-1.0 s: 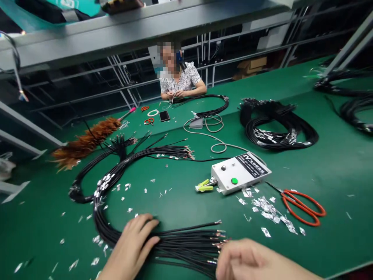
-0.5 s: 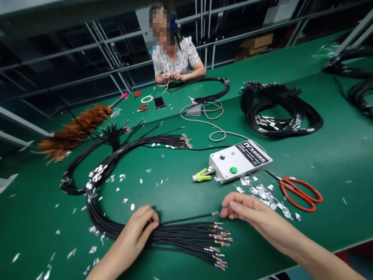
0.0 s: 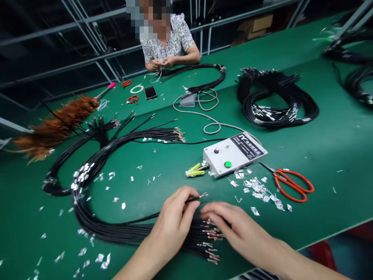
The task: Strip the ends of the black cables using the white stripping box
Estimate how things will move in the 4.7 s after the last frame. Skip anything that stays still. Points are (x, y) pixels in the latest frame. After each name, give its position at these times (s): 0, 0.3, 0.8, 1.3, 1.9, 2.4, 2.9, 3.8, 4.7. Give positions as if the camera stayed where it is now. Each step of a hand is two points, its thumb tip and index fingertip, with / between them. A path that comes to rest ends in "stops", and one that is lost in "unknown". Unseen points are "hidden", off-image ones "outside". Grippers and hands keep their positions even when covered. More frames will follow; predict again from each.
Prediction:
black cable with stripped end: (153, 217) (152, 220) (178, 206) (179, 207) (179, 206) (179, 206) (164, 197) (168, 195) (139, 200)
left hand: (196, 201)/(199, 202) (194, 193)/(197, 199) (193, 194)/(196, 205) (191, 195)/(190, 190) (192, 192)/(192, 198) (192, 191)/(192, 199) (186, 172)/(184, 178) (187, 173)/(185, 178) (135, 159)/(129, 154)
right hand: (208, 214)/(199, 217) (206, 193)/(202, 192) (193, 191)/(195, 193) (193, 192)/(194, 193) (195, 196)/(199, 203) (195, 191)/(202, 196) (198, 166)/(201, 170) (220, 165)/(214, 161) (225, 219)/(215, 217)

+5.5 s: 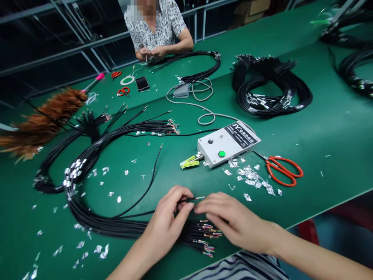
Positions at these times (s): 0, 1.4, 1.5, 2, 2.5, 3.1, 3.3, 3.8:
black cable with stripped end: (147, 213) (173, 205) stops
left hand: (190, 201)/(193, 203) (189, 193)/(191, 196) (189, 193)/(190, 195) (190, 194)/(190, 197) (190, 193)/(184, 197) (185, 192)/(183, 195) (183, 194)/(183, 185) (183, 184)/(183, 186)
right hand: (209, 214)/(196, 217) (205, 202)/(194, 190) (204, 203)/(193, 190) (188, 191)/(190, 190) (185, 194)/(186, 187) (182, 189)/(183, 193) (181, 191)/(182, 193) (184, 190)/(186, 195)

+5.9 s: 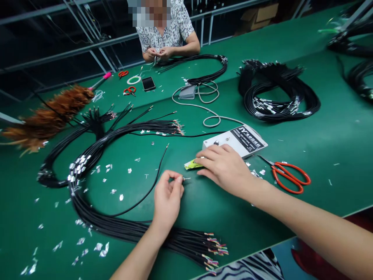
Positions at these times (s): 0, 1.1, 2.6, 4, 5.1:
black cable with stripped end: (168, 194) (155, 208) (111, 171) (126, 167) (126, 167)
black cable with stripped end: hidden hidden hidden (148, 216) (176, 208)
left hand: (185, 174)/(181, 181) (184, 165)/(181, 170) (88, 136)/(82, 132) (195, 211)/(199, 209) (195, 193)/(196, 200)
right hand: (197, 170)/(197, 166) (206, 161)/(202, 158) (214, 223)/(204, 225) (204, 240)/(196, 246) (201, 191)/(197, 185)

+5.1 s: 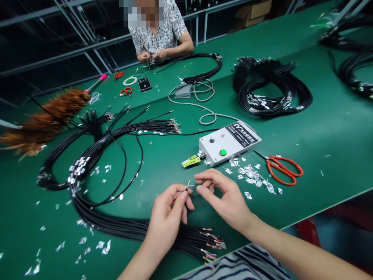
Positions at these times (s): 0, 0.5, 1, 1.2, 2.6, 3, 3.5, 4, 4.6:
black cable with stripped end: (173, 204) (176, 198) (171, 205) (172, 208) (150, 201) (149, 202) (144, 211) (128, 159) (140, 163)
black cable with stripped end: hidden hidden hidden hidden hidden hidden (173, 223) (173, 223) (150, 217)
left hand: (191, 189)/(193, 195) (187, 193)/(190, 183) (185, 189)/(192, 196) (186, 190)/(195, 195) (181, 165)/(180, 169) (181, 164)/(181, 169) (178, 166)/(177, 170) (101, 134)/(98, 143) (189, 213)/(194, 219)
right hand: (197, 186)/(193, 181) (188, 188)/(191, 192) (185, 190)/(193, 196) (190, 186)/(195, 194) (197, 157)/(199, 161) (207, 155)/(203, 150) (232, 161)/(227, 165) (227, 188)/(220, 187) (214, 204)/(206, 205)

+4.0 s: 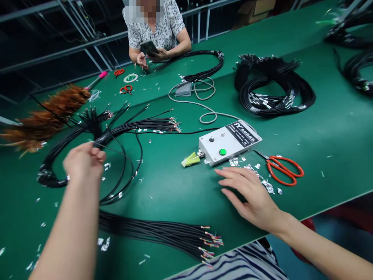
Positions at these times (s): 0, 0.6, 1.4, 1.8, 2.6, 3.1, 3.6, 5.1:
black cable with stripped end: (127, 158) (140, 161) stops
black cable with stripped end: (169, 223) (149, 216) (172, 207) (172, 207) (173, 208) (174, 210) (174, 209) (175, 207)
left hand: (100, 132)/(98, 141) (188, 213)/(193, 218) (189, 194)/(192, 199) (189, 193)/(192, 198) (192, 197)/(191, 204) (192, 195)/(190, 204) (190, 192)/(186, 202) (189, 193)/(187, 185)
right hand: (226, 188)/(219, 187) (213, 204)/(205, 205) (202, 196)/(193, 186) (200, 191)/(195, 183) (201, 186)/(197, 186) (191, 188)/(191, 189) (190, 187)/(187, 187) (184, 190)/(187, 194)

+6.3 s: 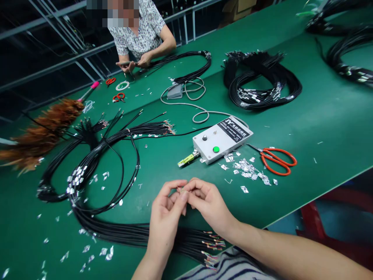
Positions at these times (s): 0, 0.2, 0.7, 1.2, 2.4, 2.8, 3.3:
black cable with stripped end: (173, 207) (172, 205) (168, 200) (165, 197) (143, 213) (137, 218) (139, 220)
left hand: (188, 189)/(184, 184) (184, 186)/(183, 189) (183, 184)/(183, 190) (181, 179)/(180, 186) (181, 163)/(176, 167) (180, 163)/(175, 168) (176, 166)/(173, 170)
right hand: (180, 191)/(185, 196) (180, 192)/(186, 196) (194, 182)/(192, 185) (188, 170)/(191, 172) (190, 156)/(194, 160) (190, 160)/(190, 156) (224, 159)/(222, 164)

